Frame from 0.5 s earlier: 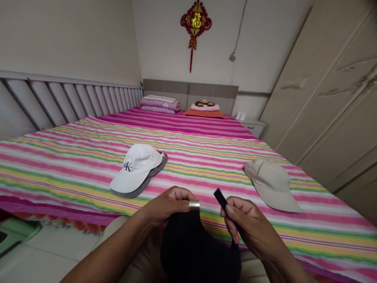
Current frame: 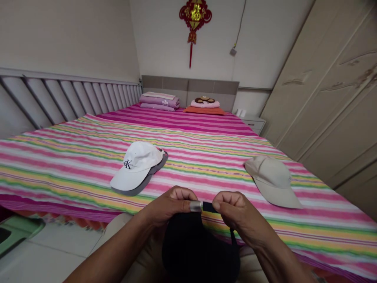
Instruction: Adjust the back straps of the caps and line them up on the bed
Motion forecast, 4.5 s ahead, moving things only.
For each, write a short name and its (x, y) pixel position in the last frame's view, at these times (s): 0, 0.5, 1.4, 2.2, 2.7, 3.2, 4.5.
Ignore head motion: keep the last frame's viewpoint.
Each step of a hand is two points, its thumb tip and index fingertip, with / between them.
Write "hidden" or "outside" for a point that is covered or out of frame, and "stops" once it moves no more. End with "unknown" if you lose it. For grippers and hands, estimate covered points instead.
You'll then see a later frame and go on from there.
left hand: (198, 205)/(198, 208) (200, 208)/(200, 202) (201, 212)/(205, 203) (201, 213)/(205, 203) (200, 213)/(204, 201) (200, 211)/(204, 200) (199, 216)/(202, 203)
right hand: (212, 201)/(217, 213) (207, 204)/(214, 214) (214, 203)/(212, 212) (209, 204)/(208, 211) (208, 203)/(209, 211) (209, 204)/(212, 213) (206, 204)/(207, 208)

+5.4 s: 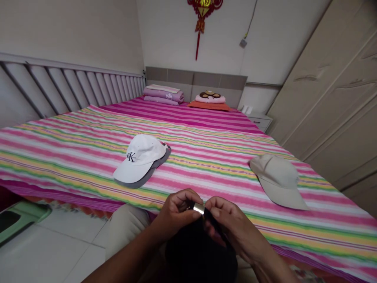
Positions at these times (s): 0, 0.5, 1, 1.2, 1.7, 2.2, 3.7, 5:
navy baseball cap: (199, 252) (198, 252) (199, 254) (199, 255) (200, 256) (199, 256) (210, 266) (206, 262)
left hand: (200, 214)/(201, 205) (199, 217)/(202, 206) (199, 219)/(202, 206) (200, 220)/(203, 207) (203, 224)/(205, 208) (198, 213)/(198, 213) (205, 215)/(205, 209) (205, 213)/(200, 211)
right hand: (209, 207)/(208, 216) (209, 209)/(209, 220) (206, 212)/(209, 220) (205, 212)/(209, 220) (204, 208)/(213, 220) (211, 207)/(207, 227) (209, 212)/(214, 224) (208, 207)/(211, 222)

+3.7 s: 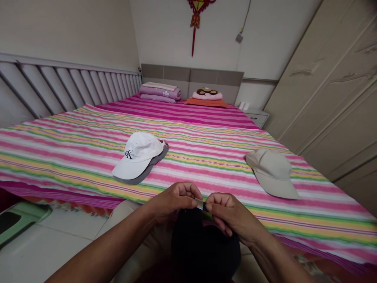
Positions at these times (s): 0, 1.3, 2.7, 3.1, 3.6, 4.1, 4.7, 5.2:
navy baseball cap: (204, 248) (201, 246) (202, 246) (203, 241) (203, 226) (200, 212) (205, 206) (205, 203)
left hand: (200, 204)/(200, 199) (200, 203)/(196, 202) (194, 202)/(196, 207) (197, 198)/(191, 204) (192, 180)/(188, 187) (181, 180)/(184, 176) (180, 172)/(187, 172) (165, 177)/(183, 178)
right hand: (204, 202)/(208, 213) (203, 198)/(206, 211) (215, 199)/(211, 220) (218, 198)/(222, 210) (223, 192)/(223, 194) (220, 178)/(215, 183) (243, 193)/(231, 190) (235, 180)/(228, 181)

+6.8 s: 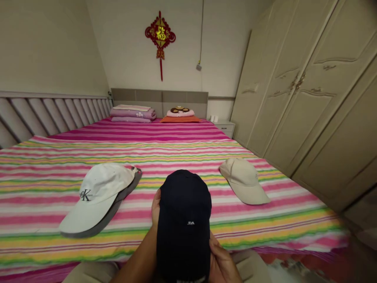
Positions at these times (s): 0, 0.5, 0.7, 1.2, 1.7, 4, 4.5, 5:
navy baseball cap: (184, 222) (211, 181) (213, 174) (212, 178) (213, 183) (208, 185) stops
white CK baseball cap: (98, 194) (98, 194) (98, 194) (98, 194) (98, 194) (95, 174) (163, 209) (168, 232)
left hand: (163, 190)/(176, 185) (192, 178)/(194, 175) (199, 173)/(199, 168) (198, 177)/(200, 177) (198, 183)/(195, 178) (91, 212)/(86, 205) (151, 268)/(155, 244) (131, 221)/(142, 218)
right hand: (209, 241)/(202, 223) (226, 194)/(222, 184) (225, 185)/(223, 179) (227, 186)/(225, 188) (223, 195)/(227, 191) unknown

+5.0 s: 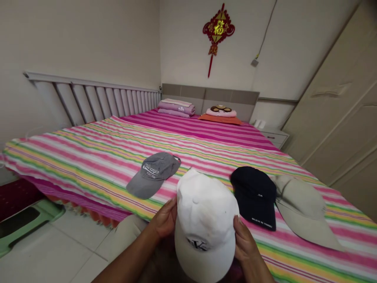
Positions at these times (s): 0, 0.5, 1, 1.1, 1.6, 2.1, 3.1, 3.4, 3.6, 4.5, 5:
white CK baseball cap: (206, 222) (211, 242) (207, 262) (206, 262) (207, 270) (210, 269) (211, 272) (210, 273) (211, 273) (213, 277) (213, 278)
left hand: (178, 199)/(185, 200) (181, 210)/(188, 203) (191, 218)/(193, 213) (194, 215)/(194, 213) (202, 220)/(208, 211) (217, 233)/(217, 221) (207, 224)/(208, 211) (207, 224)/(208, 212) (207, 225)/(209, 213) (215, 230)/(218, 218) (215, 231)/(219, 218)
right hand: (233, 216)/(219, 211) (239, 249)/(229, 238) (243, 244)/(239, 246) (244, 245)/(239, 242) (239, 234)/(237, 234) (220, 220)/(223, 225) (228, 224)/(232, 232) (228, 225)/(232, 235) (229, 224)/(233, 235) (227, 225)/(229, 236) (223, 223)/(226, 236)

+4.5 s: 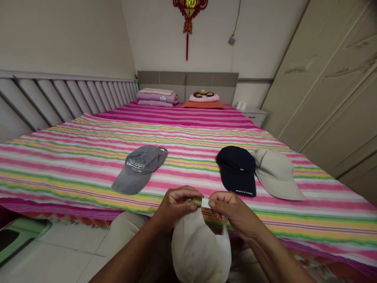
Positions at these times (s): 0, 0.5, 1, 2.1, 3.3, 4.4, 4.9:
white CK baseball cap: (200, 247) (200, 248) (199, 248) (198, 250) (198, 250) (204, 235) (198, 230)
left hand: (198, 208)/(201, 196) (199, 208)/(202, 197) (199, 208)/(201, 196) (198, 213)/(200, 202) (190, 195)/(196, 198) (175, 199)/(182, 203) (170, 184)/(178, 184)
right hand: (209, 201)/(212, 210) (206, 200)/(210, 210) (202, 200)/(209, 210) (202, 202)/(206, 211) (201, 204)/(207, 211) (219, 186)/(218, 190) (228, 204)/(215, 199)

